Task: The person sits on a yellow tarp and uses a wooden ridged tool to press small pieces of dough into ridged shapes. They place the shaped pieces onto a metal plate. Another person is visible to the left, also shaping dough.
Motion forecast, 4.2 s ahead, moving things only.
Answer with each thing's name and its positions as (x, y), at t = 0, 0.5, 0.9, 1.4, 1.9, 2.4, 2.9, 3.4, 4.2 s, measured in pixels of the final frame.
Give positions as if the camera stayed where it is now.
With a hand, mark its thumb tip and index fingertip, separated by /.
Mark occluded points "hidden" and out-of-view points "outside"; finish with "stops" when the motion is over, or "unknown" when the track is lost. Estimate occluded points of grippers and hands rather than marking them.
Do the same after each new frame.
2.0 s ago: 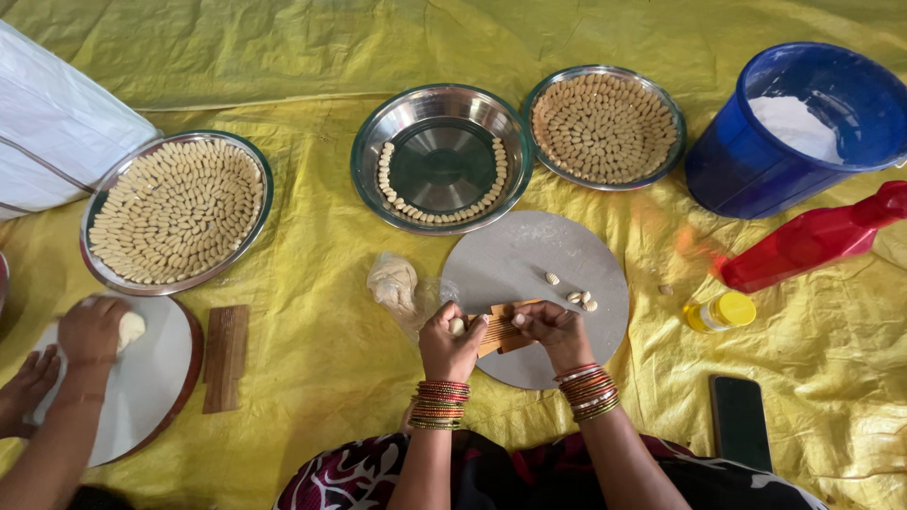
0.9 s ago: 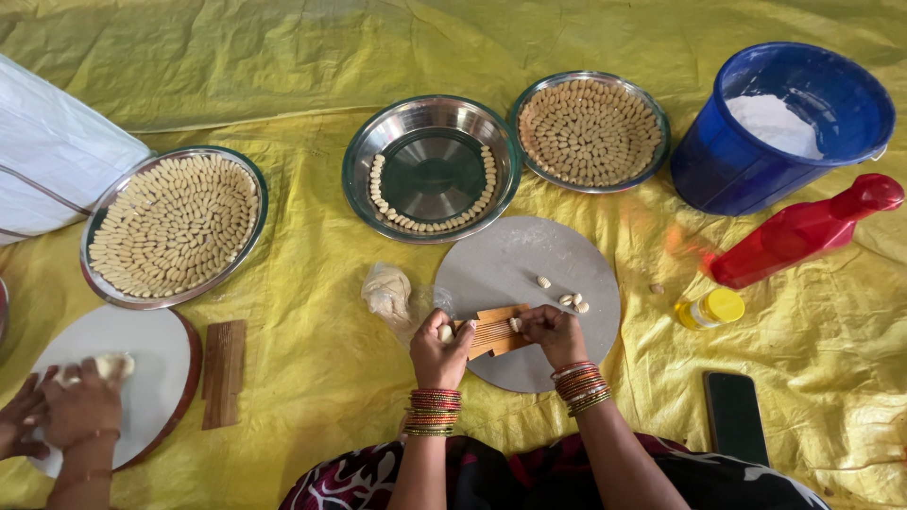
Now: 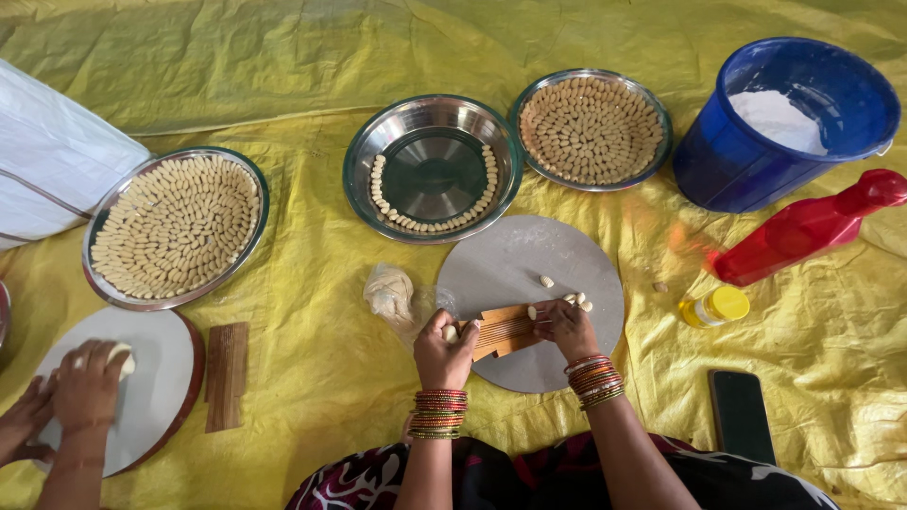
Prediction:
rope of dough: (451, 333) (440, 339) (480, 360) (492, 363) (490, 361) (475, 365) (478, 371) (481, 368) (463, 348)
small dough piece: (533, 312) (555, 289) stops
small dough piece: hidden hidden hidden hidden hidden (532, 309) (516, 325) (517, 321) (519, 315)
left hand: (473, 319)/(461, 337) (458, 332)/(444, 338) (469, 308)/(482, 300) (489, 318)/(502, 309) (503, 323)/(496, 301) (469, 314)/(481, 318) (493, 328)/(491, 341) (494, 328)/(490, 343) (459, 324)/(461, 330)
right hand: (553, 303)/(536, 308) (567, 300)/(566, 292) (488, 353)/(480, 327) (498, 344)/(491, 333) (510, 333)/(501, 326) (549, 308)/(541, 305) (524, 325)/(520, 321) (501, 341)/(495, 330) (529, 318)/(518, 307)

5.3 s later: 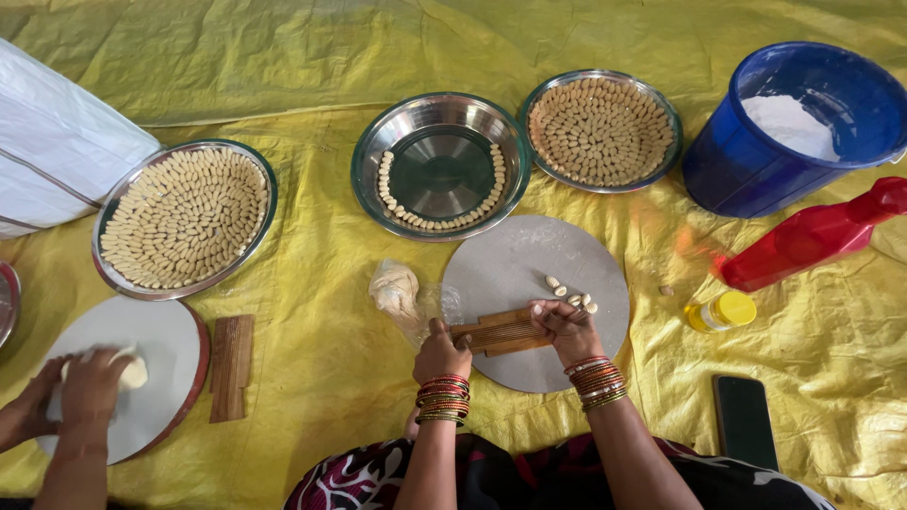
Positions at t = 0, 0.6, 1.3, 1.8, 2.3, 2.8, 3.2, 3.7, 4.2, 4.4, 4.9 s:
rope of dough: hidden hidden (456, 328) (451, 327) (452, 328) (451, 328) (445, 330) (439, 335) (489, 365) (494, 369) (500, 366)
small dough piece: (537, 310) (535, 313) (518, 325) (525, 324) (532, 323) (540, 324) (541, 323) (550, 315) (559, 305) stops
left hand: (468, 335)/(443, 331) (475, 327)/(462, 340) (484, 318)/(470, 327) (481, 318)/(467, 329) (481, 319)/(467, 329) (482, 319)/(467, 329) (476, 317)/(464, 329) (454, 331)/(448, 331) (483, 314)/(497, 310) (494, 314)/(499, 304) (504, 321)/(502, 309)
right hand: (541, 310)/(535, 306) (539, 313)/(533, 312) (524, 323)/(522, 319) (532, 322)/(531, 317) (542, 322)/(541, 318) (551, 327)/(548, 322) (542, 316)/(544, 314) (579, 303)/(572, 295) (496, 356)/(488, 329) (497, 351)/(495, 341) (505, 337)/(500, 335)

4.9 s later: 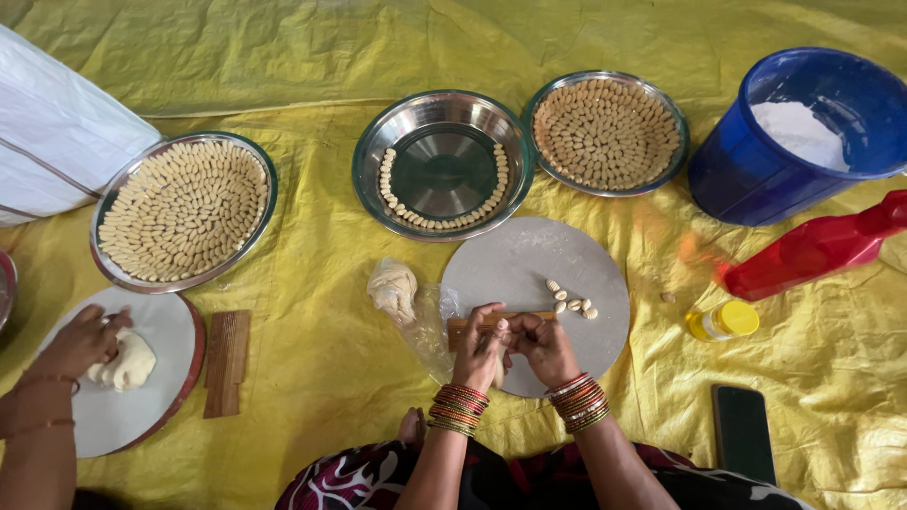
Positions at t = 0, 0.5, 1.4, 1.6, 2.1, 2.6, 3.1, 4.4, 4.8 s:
small dough piece: hidden (532, 309) hidden hidden hidden (531, 309) (524, 315) (522, 337) (545, 307)
left hand: (503, 321)/(501, 308) (499, 329)/(493, 303) (473, 311)/(488, 307) (474, 318)/(478, 305) (502, 322)/(501, 293) (511, 338)/(517, 301) (494, 320)/(503, 333) (513, 336)/(509, 347) (502, 332)/(502, 339)
right hand: (504, 336)/(499, 334) (542, 314)/(536, 304) (503, 348)/(495, 339) (506, 359)/(491, 343) (505, 338)/(507, 331) (540, 308)/(536, 302) (533, 323)/(523, 307) (520, 347)/(517, 334) (545, 308)/(549, 296)

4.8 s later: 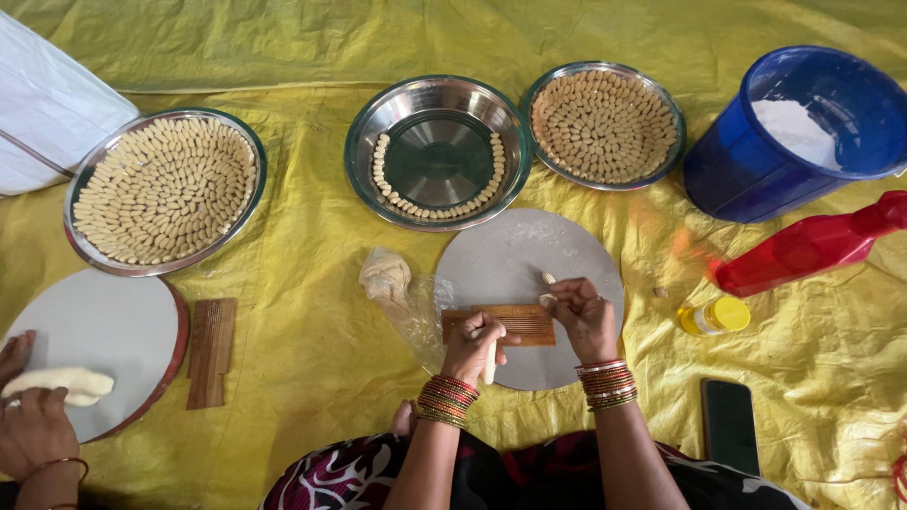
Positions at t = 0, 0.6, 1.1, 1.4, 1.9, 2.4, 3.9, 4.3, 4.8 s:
rope of dough: (489, 358) (481, 358) (482, 357) (484, 352) (433, 323) (435, 330) (453, 326) stops
small dough piece: (547, 300) (552, 293) (556, 294) (559, 292) (557, 293) (538, 311) (514, 325) (520, 326) (527, 323)
left hand: (502, 323)/(502, 331) (481, 328)/(476, 315) (477, 317)/(479, 337) (484, 309)/(477, 313) (444, 326)/(433, 308) (454, 326)/(429, 317) (476, 311)/(461, 329) stops
right hand: (547, 301)/(551, 289) (558, 294)/(555, 288) (557, 291)/(550, 292) (563, 292)/(553, 290) (562, 293)/(553, 289) (542, 310)/(537, 311) (522, 323)/(521, 318) (531, 325)/(529, 321) (538, 325)/(535, 320)

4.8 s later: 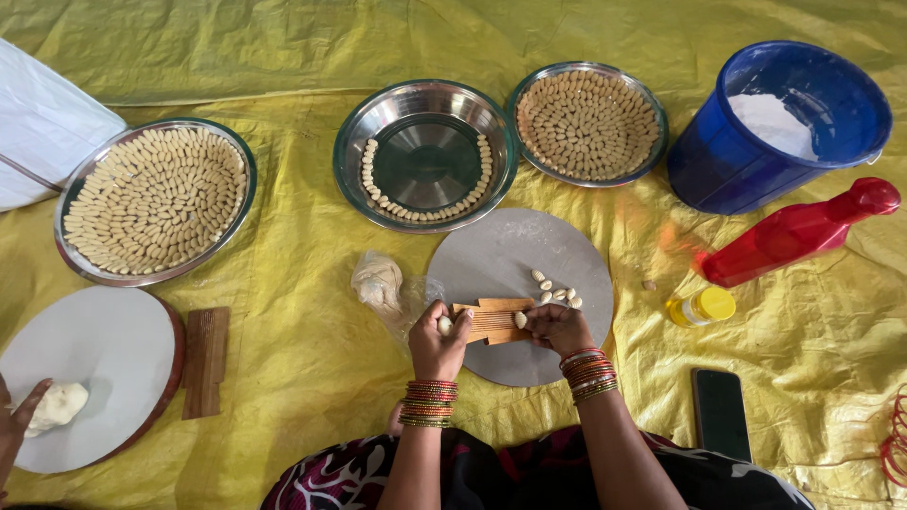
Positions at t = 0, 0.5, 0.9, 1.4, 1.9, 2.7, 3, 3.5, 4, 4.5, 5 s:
rope of dough: (445, 326) (437, 322) (430, 327) (467, 353) (478, 365) (482, 360) (464, 351) (467, 355) (470, 359) stops
small dough piece: (520, 320) (535, 314) (533, 318) (542, 312) (551, 305) stops
small dough piece: hidden hidden hidden hidden hidden hidden (533, 306) (532, 311) (515, 317) (499, 331) (517, 312)
left hand: (468, 309)/(452, 328) (461, 305)/(448, 325) (452, 314)/(439, 331) (470, 306)/(472, 305) (495, 316)/(488, 304) (494, 327)/(481, 294) (449, 311)/(456, 305) (438, 317)/(426, 313) (474, 309)/(466, 316) (494, 322)/(494, 332) (494, 324)/(490, 332)
right hand: (531, 322)/(528, 317) (549, 317)/(535, 303) (533, 318)/(534, 309) (519, 319)/(510, 301) (491, 342)/(487, 339) (523, 313)/(515, 304) (556, 292)/(532, 295) (532, 309)/(524, 313) (519, 317)/(510, 311) (501, 329)/(494, 319) (503, 331)/(501, 318)

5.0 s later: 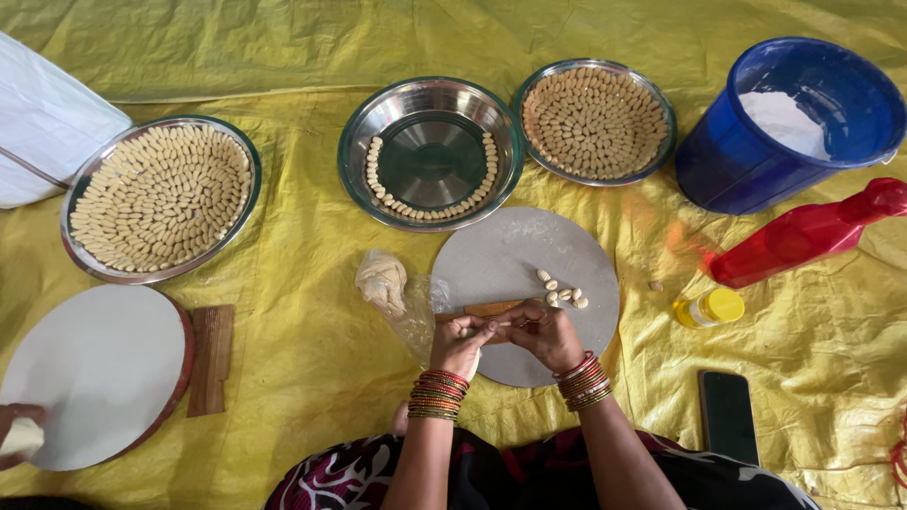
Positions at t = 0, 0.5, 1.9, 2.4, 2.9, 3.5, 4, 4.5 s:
rope of dough: (473, 363) (468, 353) (445, 326) (440, 325) (440, 322) (431, 323) (452, 335) (472, 347)
small dough piece: (519, 313) (537, 295) (512, 319) (507, 322) (516, 320) (522, 321) (543, 315) (566, 308)
left hand: (495, 325)/(491, 333) (469, 320)/(471, 314) (473, 312)/(457, 328) (467, 312)/(449, 326) (466, 308)/(449, 322) (464, 307)/(450, 320) (440, 316)/(424, 329) (469, 300)/(475, 297)
right hand: (504, 333)/(502, 319) (538, 298)/(541, 291) (513, 318)/(512, 316) (511, 321)/(512, 318) (526, 319)/(524, 316) (539, 314)/(532, 308) (549, 307)/(547, 305) (507, 335)/(498, 311)

